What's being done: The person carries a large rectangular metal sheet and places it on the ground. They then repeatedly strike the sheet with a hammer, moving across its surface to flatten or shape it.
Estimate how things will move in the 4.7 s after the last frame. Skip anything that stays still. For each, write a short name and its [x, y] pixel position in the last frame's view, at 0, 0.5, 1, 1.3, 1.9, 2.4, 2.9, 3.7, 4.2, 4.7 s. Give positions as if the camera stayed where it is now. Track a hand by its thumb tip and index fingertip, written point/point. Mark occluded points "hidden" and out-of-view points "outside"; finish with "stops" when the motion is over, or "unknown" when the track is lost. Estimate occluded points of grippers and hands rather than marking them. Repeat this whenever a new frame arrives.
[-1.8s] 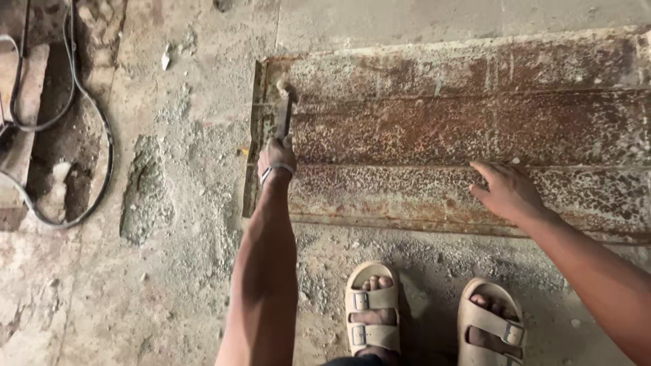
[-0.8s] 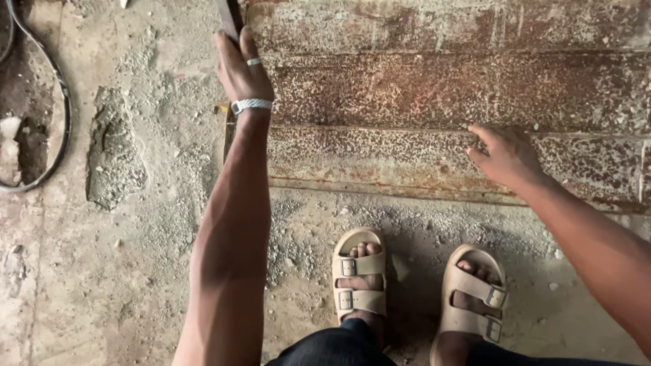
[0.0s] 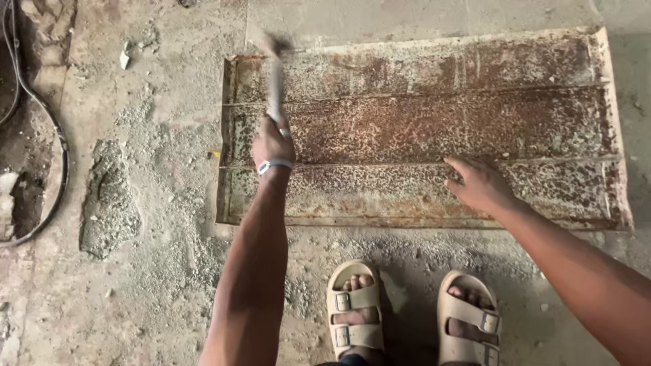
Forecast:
metal-handled hammer: [275, 86] [230, 52] [273, 54] [300, 89] [290, 59] [290, 43] [343, 95] [344, 52] [342, 114] [424, 129]
left hand: [278, 112]/[276, 124] [263, 93]/[254, 91] [285, 95]/[286, 109] [304, 122]/[286, 123] [309, 95]/[298, 96] [305, 82]/[301, 87] [336, 121]/[324, 128] [347, 103]/[342, 115] [346, 142]/[332, 150] [433, 179]/[421, 161]
right hand: [445, 182]/[447, 156] [448, 180]/[450, 160] [450, 183]/[452, 161] [449, 181]/[452, 158] [450, 183]/[452, 158] [453, 177]/[455, 159] [449, 185]/[451, 158] [452, 178]/[455, 159] [451, 186]/[454, 163] [411, 153]/[412, 162]

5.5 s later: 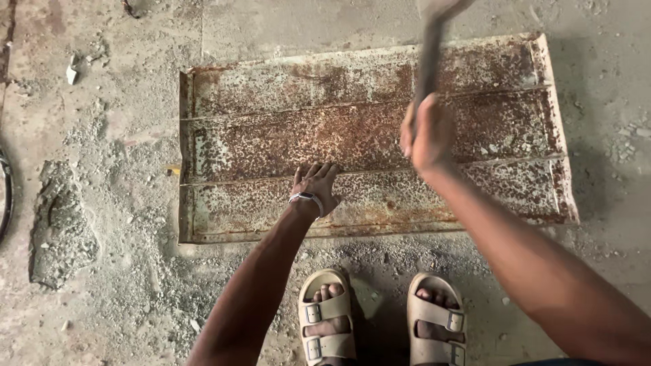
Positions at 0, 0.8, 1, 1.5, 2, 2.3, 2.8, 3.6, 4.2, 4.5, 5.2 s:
metal-handled hammer: [428, 61] [465, 188] [470, 171] [441, 187] [484, 165] [449, 150] [420, 198] [400, 162] [353, 206] [375, 152] [435, 155]
left hand: [342, 196]/[335, 165] [343, 242]/[338, 212] [347, 239]/[339, 211] [351, 242]/[338, 211] [350, 240]/[340, 215] [349, 242]/[340, 214] [346, 239]/[337, 216] [336, 244]/[333, 209] [316, 243]/[285, 202] [318, 247]/[286, 203] [318, 220]/[298, 208]
right hand: [429, 101]/[409, 129] [463, 211]/[466, 235] [472, 204]/[481, 232] [437, 208]/[446, 232] [472, 186]/[464, 216] [451, 190]/[451, 213] [415, 221]/[431, 243] [404, 198]/[410, 214] [371, 232]/[386, 247] [379, 209]/[374, 215] [431, 195]/[407, 205]

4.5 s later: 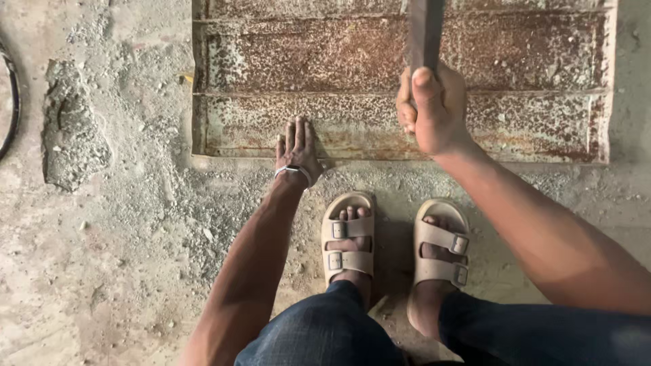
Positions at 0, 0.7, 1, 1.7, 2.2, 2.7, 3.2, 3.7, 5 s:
metal-handled hammer: [425, 30] [497, 33] [395, 118] [345, 121] [320, 60] [271, 69] [273, 95] [275, 90] [232, 61]
left hand: [336, 167]/[306, 119] [339, 137]/[319, 126] [383, 141]/[372, 156] [352, 145]/[355, 148] [346, 103]/[330, 104] [278, 123]/[292, 115] [274, 128]/[287, 144] [264, 121]/[275, 144] [228, 98]/[247, 130]
right hand: [423, 96]/[410, 115] [486, 78]/[449, 104] [409, 150]/[405, 170] [424, 153]/[429, 144] [426, 178]/[432, 151] [431, 171]/[436, 153] [448, 100]/[460, 74] [441, 133]/[452, 87] [426, 131]/[430, 86]

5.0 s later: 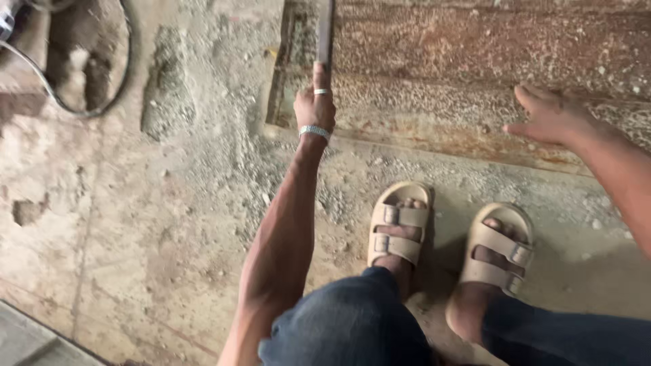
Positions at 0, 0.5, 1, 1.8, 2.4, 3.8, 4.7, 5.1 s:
metal-handled hammer: [324, 36] [315, 91] [286, 76] [296, 82] [351, 90] [436, 107] [638, 67] [645, 58]
left hand: [315, 70]/[323, 104] [306, 106]/[299, 134] [282, 91]/[293, 116] [309, 97]/[302, 131] [343, 99]/[327, 127] [431, 132]/[420, 159] [440, 162]/[438, 126] [442, 159]/[439, 130]
right hand: [502, 131]/[516, 84] [502, 132]/[518, 86] [501, 132]/[519, 85] [505, 132]/[522, 84] [505, 132]/[523, 82] [486, 139]/[485, 144] [593, 101]/[602, 102] [619, 104]/[619, 121]

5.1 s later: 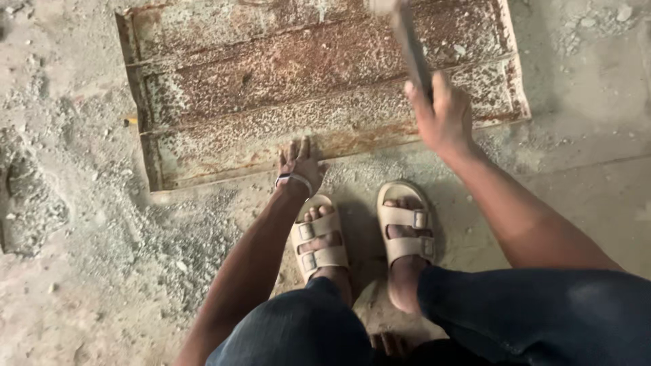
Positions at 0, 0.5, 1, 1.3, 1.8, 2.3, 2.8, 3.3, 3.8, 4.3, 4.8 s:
metal-handled hammer: [412, 51] [417, 110] [425, 97] [459, 59] [450, 106] [484, 84] outside [602, 27] [529, 69] [516, 93] [607, 37]
left hand: [324, 170]/[312, 146] [313, 164]/[301, 143] [294, 152]/[272, 118] [295, 158]/[273, 122] [299, 143]/[275, 103] [294, 145]/[272, 104] [297, 146]/[272, 104] [298, 146]/[274, 105] [294, 143]/[270, 103] [298, 142]/[273, 101] [304, 151]/[279, 113]
right hand: [411, 89]/[422, 100] [414, 131]/[426, 129] [419, 123]/[436, 121] [449, 95]/[453, 109] [446, 134]/[451, 138] [475, 100]/[475, 115] [572, 41]/[576, 36] [568, 67]/[562, 90] [524, 94]/[531, 110] [503, 116]/[517, 124] [541, 86]/[540, 89]

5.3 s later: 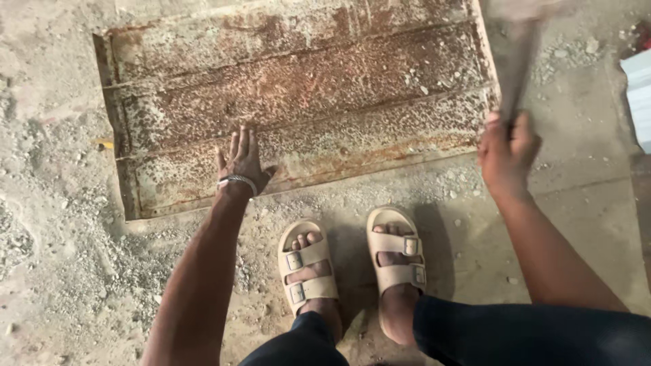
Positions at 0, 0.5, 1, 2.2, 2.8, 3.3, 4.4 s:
metal-handled hammer: [519, 71] [457, 107] [420, 133] [413, 84] [394, 53] [366, 103] [359, 138]
right hand: [492, 116]/[494, 130] [450, 148]/[454, 159] [418, 162]/[427, 167] [396, 118]/[395, 121] [378, 102]/[379, 106] [380, 143]/[392, 149] [363, 165]/[376, 170]

